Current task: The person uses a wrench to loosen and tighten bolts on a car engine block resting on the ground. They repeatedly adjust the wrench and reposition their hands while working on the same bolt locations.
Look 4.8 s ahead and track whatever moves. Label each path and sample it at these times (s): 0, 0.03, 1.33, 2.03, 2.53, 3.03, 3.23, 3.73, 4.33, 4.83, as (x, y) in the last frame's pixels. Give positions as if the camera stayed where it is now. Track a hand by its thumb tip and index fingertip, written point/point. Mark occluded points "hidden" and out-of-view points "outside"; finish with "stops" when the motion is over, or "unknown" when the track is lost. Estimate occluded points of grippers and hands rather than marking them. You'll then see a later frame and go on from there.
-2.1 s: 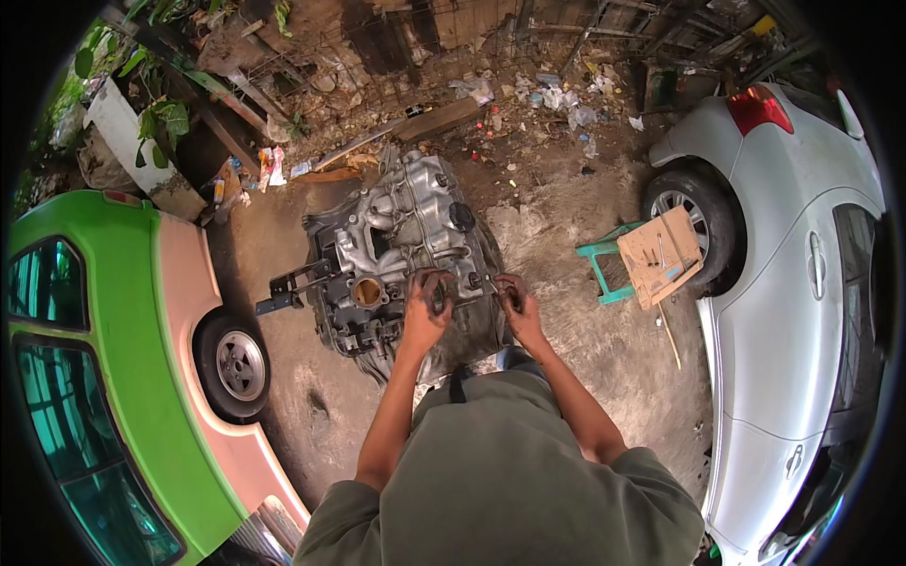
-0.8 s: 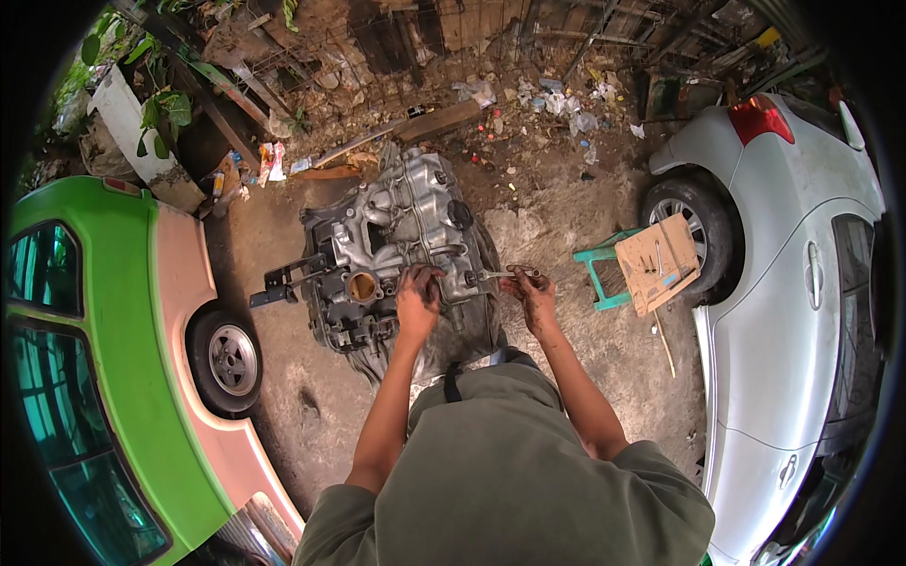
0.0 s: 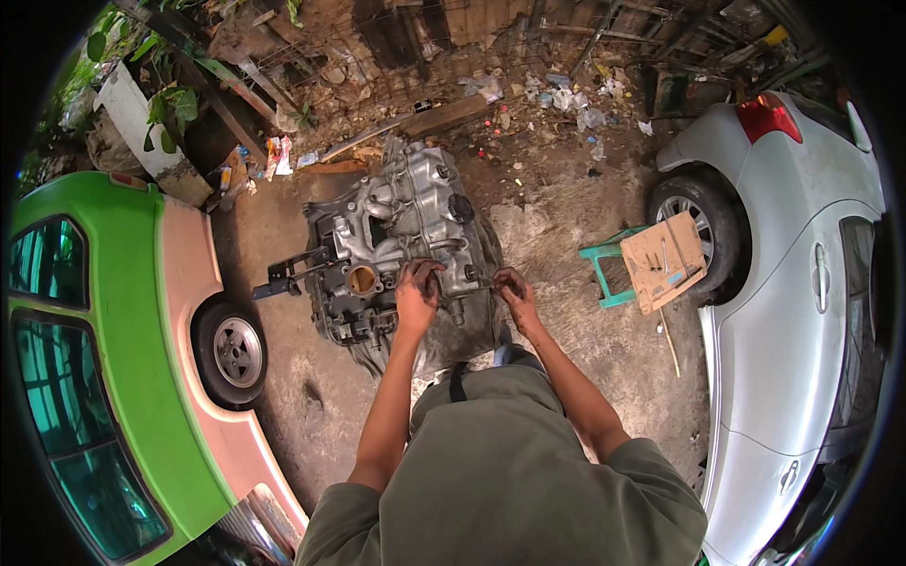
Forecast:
metal wrench: (493, 286) (492, 286) (489, 267) (486, 281) (489, 288) (493, 282) (495, 274) (492, 278) (493, 273) (492, 264)
right hand: (497, 282)/(495, 280) (497, 282)/(495, 280) (482, 266)/(485, 267) (489, 287)/(488, 277) (492, 297)/(494, 282) (501, 282)/(496, 277) (499, 276)/(496, 276) (493, 276)/(491, 276) (491, 276)/(492, 274) (490, 266)/(488, 266)

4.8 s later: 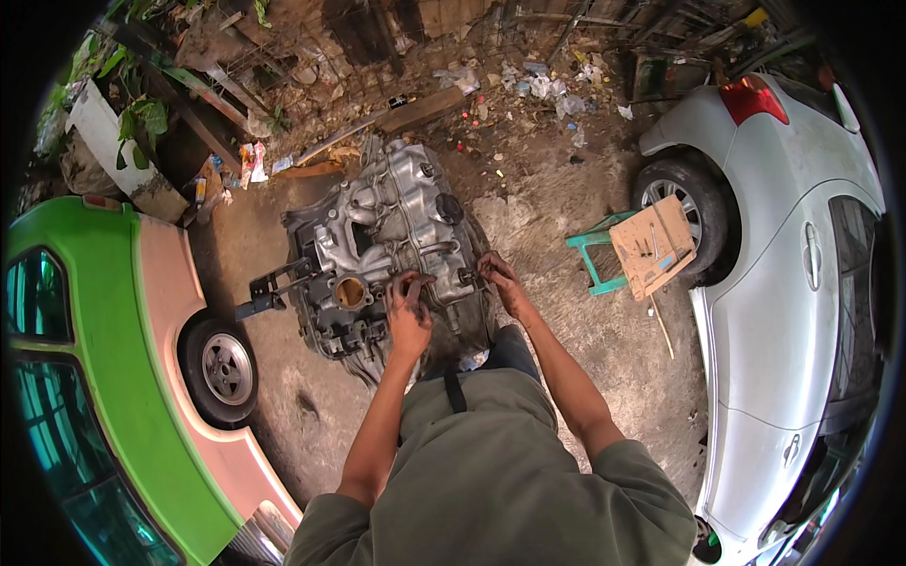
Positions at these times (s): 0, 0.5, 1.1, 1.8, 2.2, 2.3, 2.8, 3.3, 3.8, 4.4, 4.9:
metal wrench: (484, 269) (485, 279) (481, 297) (488, 290) (487, 283) (488, 281) (476, 301) (488, 290) (487, 284) (482, 296) (486, 293)
right hand: (483, 271)/(480, 271) (480, 279)/(481, 278) (475, 296)/(477, 292) (495, 284)/(494, 286) (485, 280)/(486, 284) (484, 281)/(486, 284) (477, 301)/(477, 292) (494, 292)/(496, 289) (484, 286)/(485, 283) (480, 295)/(481, 291) (492, 298)/(493, 289)

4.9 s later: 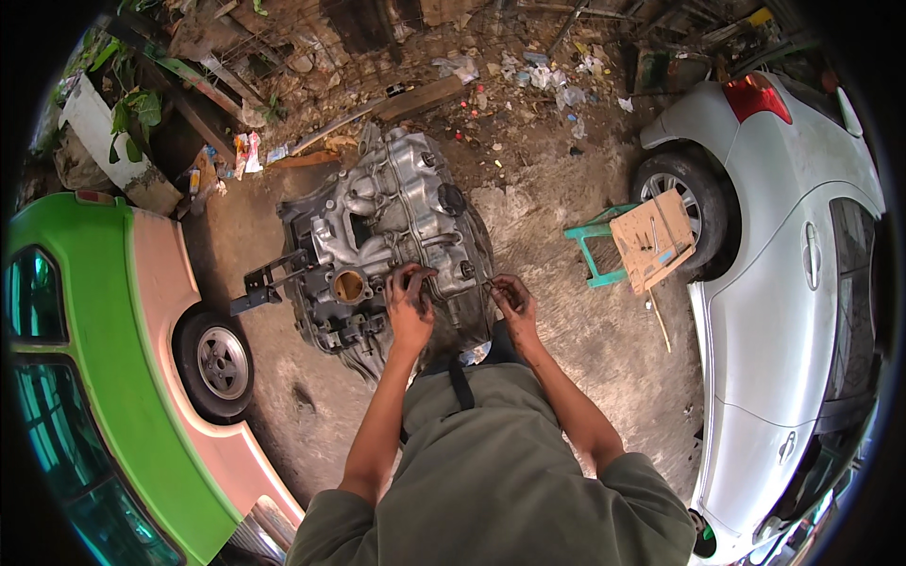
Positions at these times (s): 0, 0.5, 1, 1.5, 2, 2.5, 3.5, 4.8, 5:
right hand: (493, 291)/(494, 282) (485, 284)/(486, 276) (483, 280)/(483, 274) (496, 294)/(496, 286) (488, 284)/(487, 276) (487, 280)/(485, 274) (496, 292)/(492, 289) (482, 275)/(481, 274) (482, 296)/(481, 290)

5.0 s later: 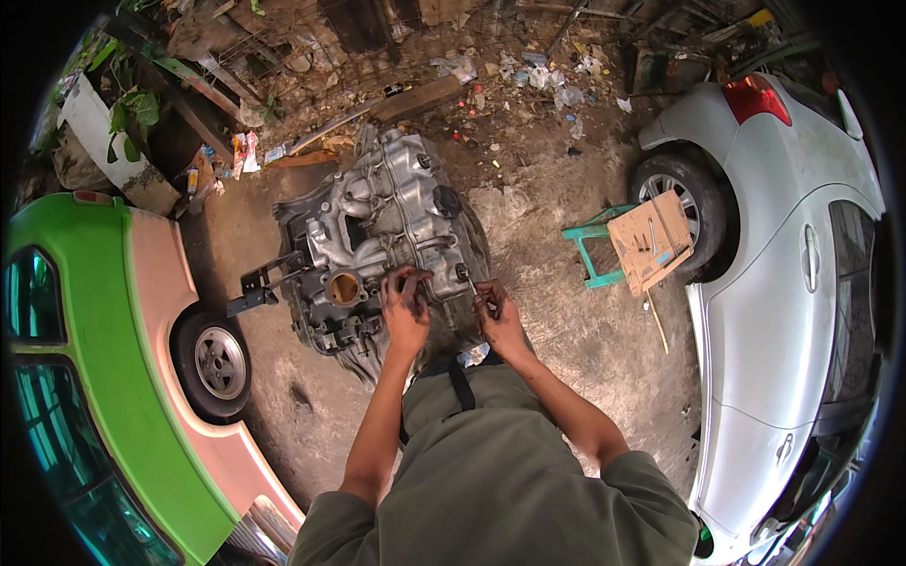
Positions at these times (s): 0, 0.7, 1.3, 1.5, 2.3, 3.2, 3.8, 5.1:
metal wrench: (476, 293) (485, 272) (485, 275) (484, 272) (486, 271) (472, 294) (485, 285) (484, 280)
right hand: (478, 298)/(477, 292) (485, 277)/(485, 278) (481, 277)/(482, 279) (482, 274)/(482, 274) (477, 275)/(481, 272) (471, 295)/(472, 289) (495, 284)/(494, 285) (479, 282)/(481, 282)

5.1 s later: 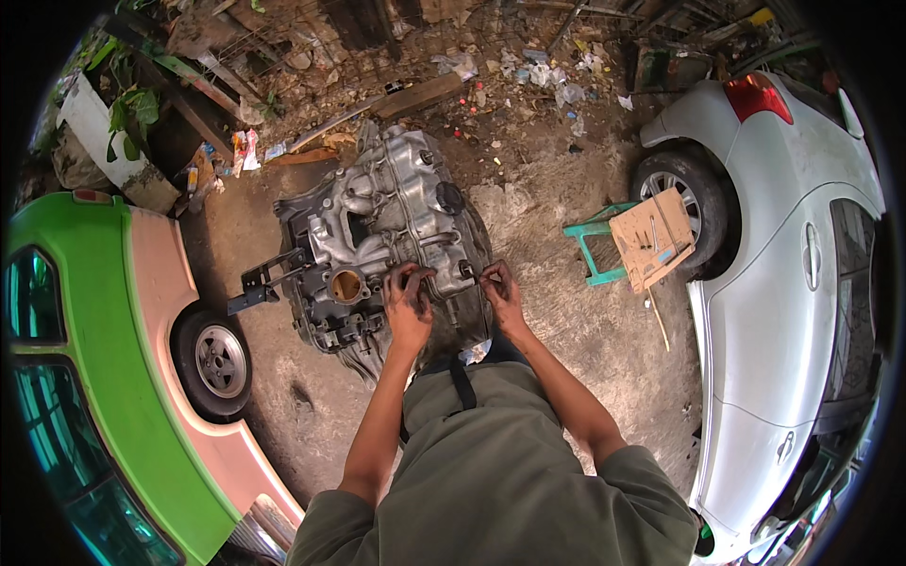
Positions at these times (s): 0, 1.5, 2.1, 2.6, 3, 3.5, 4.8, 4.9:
metal wrench: (487, 277) (487, 281) (465, 291) (480, 287) (489, 283) (488, 275) (479, 290) (487, 286)

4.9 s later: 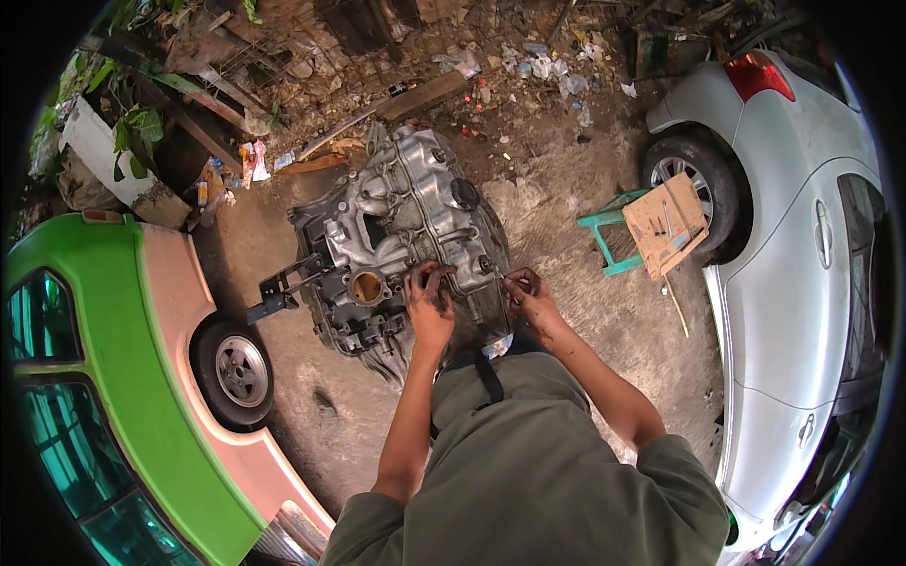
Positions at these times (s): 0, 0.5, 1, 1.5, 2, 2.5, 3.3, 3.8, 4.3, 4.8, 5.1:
metal wrench: (507, 280) (507, 269) (505, 265) (506, 259) (505, 269) (504, 282) (520, 289) (510, 268) (508, 259) (502, 277) (493, 283)
right hand: (504, 279)/(508, 282) (502, 270)/(503, 268) (499, 269)/(499, 267) (499, 263)/(499, 261) (501, 271)/(500, 268) (501, 286)/(502, 281) (523, 292)/(520, 292) (512, 268)/(509, 266) (510, 262)/(505, 261) (503, 278)/(503, 274) (489, 281)/(493, 271)

